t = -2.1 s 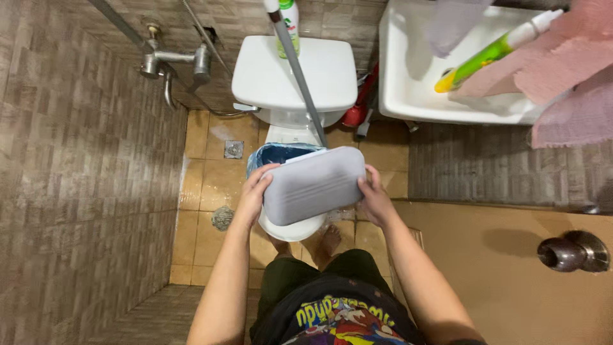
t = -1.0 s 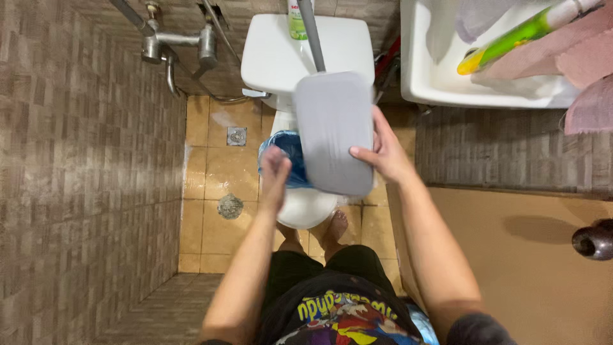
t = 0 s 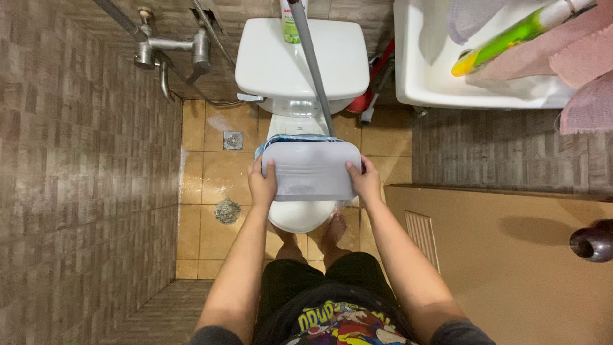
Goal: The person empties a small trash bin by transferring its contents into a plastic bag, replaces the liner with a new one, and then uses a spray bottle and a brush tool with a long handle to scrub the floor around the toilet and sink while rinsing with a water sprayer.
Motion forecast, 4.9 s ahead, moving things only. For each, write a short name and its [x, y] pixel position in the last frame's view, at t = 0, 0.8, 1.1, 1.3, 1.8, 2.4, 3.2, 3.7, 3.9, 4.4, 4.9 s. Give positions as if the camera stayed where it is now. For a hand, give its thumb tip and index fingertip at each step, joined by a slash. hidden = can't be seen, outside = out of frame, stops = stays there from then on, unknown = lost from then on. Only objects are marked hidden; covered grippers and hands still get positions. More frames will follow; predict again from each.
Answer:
grey plastic bin lid: [311, 171] [309, 163] [308, 164] [306, 164] [303, 165] [353, 195] outside outside outside outside outside
small trash bin with blue liner: [307, 165] [309, 165] [308, 165] [306, 165] [303, 165] [351, 195] outside outside outside outside outside
left hand: [272, 161]/[264, 155] [272, 155]/[264, 147] [270, 158]/[265, 151] [271, 163]/[261, 152] [267, 162]/[262, 156] [330, 164]/[325, 155] [398, 336]/[407, 326] outside outside outside [476, 276]/[488, 262]
right hand: [347, 164]/[355, 155] [343, 156]/[353, 147] [343, 156]/[353, 145] [340, 157]/[351, 144] [336, 155]/[345, 150] [387, 216]/[388, 221] outside outside outside outside [457, 325]/[470, 328]

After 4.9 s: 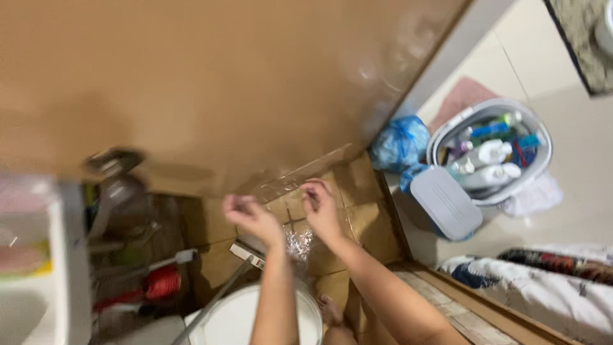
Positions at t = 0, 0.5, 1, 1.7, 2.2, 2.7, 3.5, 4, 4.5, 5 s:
brown door with metal knob: [211, 91] [294, 89] [285, 108] [472, 135] [499, 138] [506, 141] [487, 152] stops
left hand: [249, 201]/[231, 196] [136, 136]/[153, 122] [217, 220]/[223, 211] [399, 317]/[389, 275] [448, 330]/[443, 285] [410, 309]/[407, 293] [355, 318]/[349, 303] outside outside outside
right hand: [304, 197]/[301, 188] [267, 235]/[263, 230] [265, 295]/[260, 282] [379, 307]/[370, 288] [501, 226]/[485, 226] [577, 237]/[562, 222] [355, 292]/[347, 284] outside outside outside

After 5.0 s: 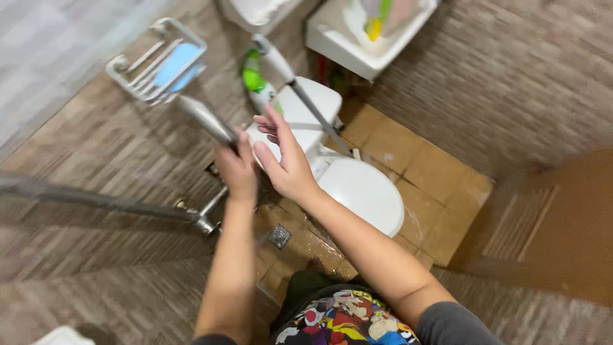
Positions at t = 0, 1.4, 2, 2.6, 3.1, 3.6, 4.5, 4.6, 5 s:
chrome handheld water sprayer: [213, 125] [553, 213] outside [585, 162] [554, 148] [528, 112] [577, 144] [598, 148] outside
long-handled grey floor brush: [311, 106] [311, 106] [311, 106] [311, 106] [311, 106] [311, 106] [411, 77] [427, 73] [435, 98]
left hand: [242, 134]/[238, 132] [480, 192]/[476, 193] [472, 169]/[469, 173] [478, 165]/[475, 166] [482, 149]/[481, 149] [378, 135]/[372, 132] [412, 78]/[416, 99] [429, 79]/[432, 99] [446, 106]/[448, 126]
right hand: [260, 147]/[265, 113] [559, 203]/[531, 212] outside/[612, 167] [588, 155]/[557, 169] [554, 142]/[532, 159] [531, 105]/[508, 123] [583, 139]/[556, 153] [605, 144]/[575, 158] outside/[593, 151]

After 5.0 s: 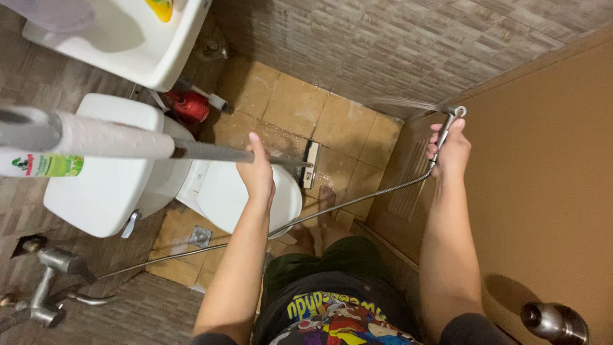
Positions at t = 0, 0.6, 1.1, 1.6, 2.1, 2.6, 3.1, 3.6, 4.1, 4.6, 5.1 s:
chrome handheld water sprayer: [445, 130] [430, 141] [423, 165] [430, 162] [427, 127] [426, 84] [413, 53] [384, 24] [365, 14] [366, 22] [372, 20]
long-handled grey floor brush: [211, 152] [224, 159] [208, 165] [199, 172] [207, 173] [234, 174] [243, 180] [246, 187] [246, 190] stops
left hand: [252, 136]/[264, 156] [259, 143]/[270, 163] [244, 144]/[257, 164] [237, 150]/[252, 169] [242, 146]/[262, 157] [255, 142]/[270, 145] [257, 144]/[272, 142] [254, 149]/[271, 145] [253, 151]/[275, 151] stops
right hand: [464, 119]/[434, 130] [445, 126]/[419, 141] [433, 148]/[414, 163] [447, 156]/[420, 161] [443, 116]/[418, 124] [437, 68]/[416, 85] [424, 37]/[402, 54] [396, 5]/[375, 27] outside/[356, 20] [373, 2]/[358, 28] [381, 2]/[366, 28]

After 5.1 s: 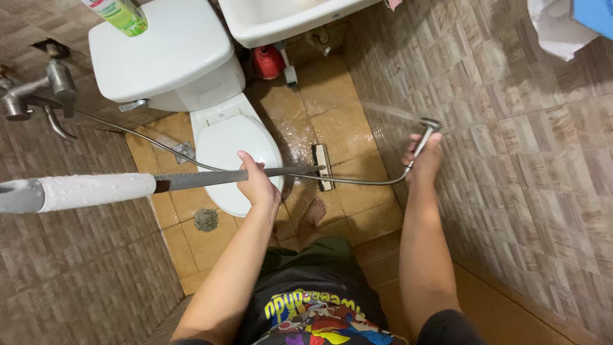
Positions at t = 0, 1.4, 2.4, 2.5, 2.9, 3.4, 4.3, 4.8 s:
chrome handheld water sprayer: [423, 140] [436, 162] [436, 161] [439, 163] [419, 170] [392, 176] [392, 167] [426, 168]
right hand: [441, 135]/[414, 140] [456, 158]/[429, 158] [455, 157]/[427, 159] [459, 159]/[431, 159] [433, 160]/[410, 169] [405, 169]/[384, 174] [406, 162]/[383, 165] [445, 168]/[418, 164]

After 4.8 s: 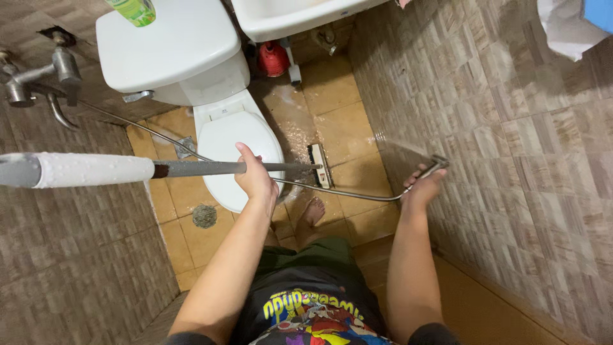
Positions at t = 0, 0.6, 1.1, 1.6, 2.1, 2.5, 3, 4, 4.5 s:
chrome handheld water sprayer: [428, 172] [416, 159] [422, 152] [424, 143] [397, 143] [390, 141] [420, 138] [419, 133] [410, 135]
right hand: [447, 172]/[421, 168] [432, 156]/[406, 155] [440, 149]/[415, 149] [444, 142]/[418, 139] [413, 137]/[389, 140] [405, 136]/[381, 140] [438, 138]/[412, 135] [437, 129]/[410, 130] [427, 130]/[400, 134]

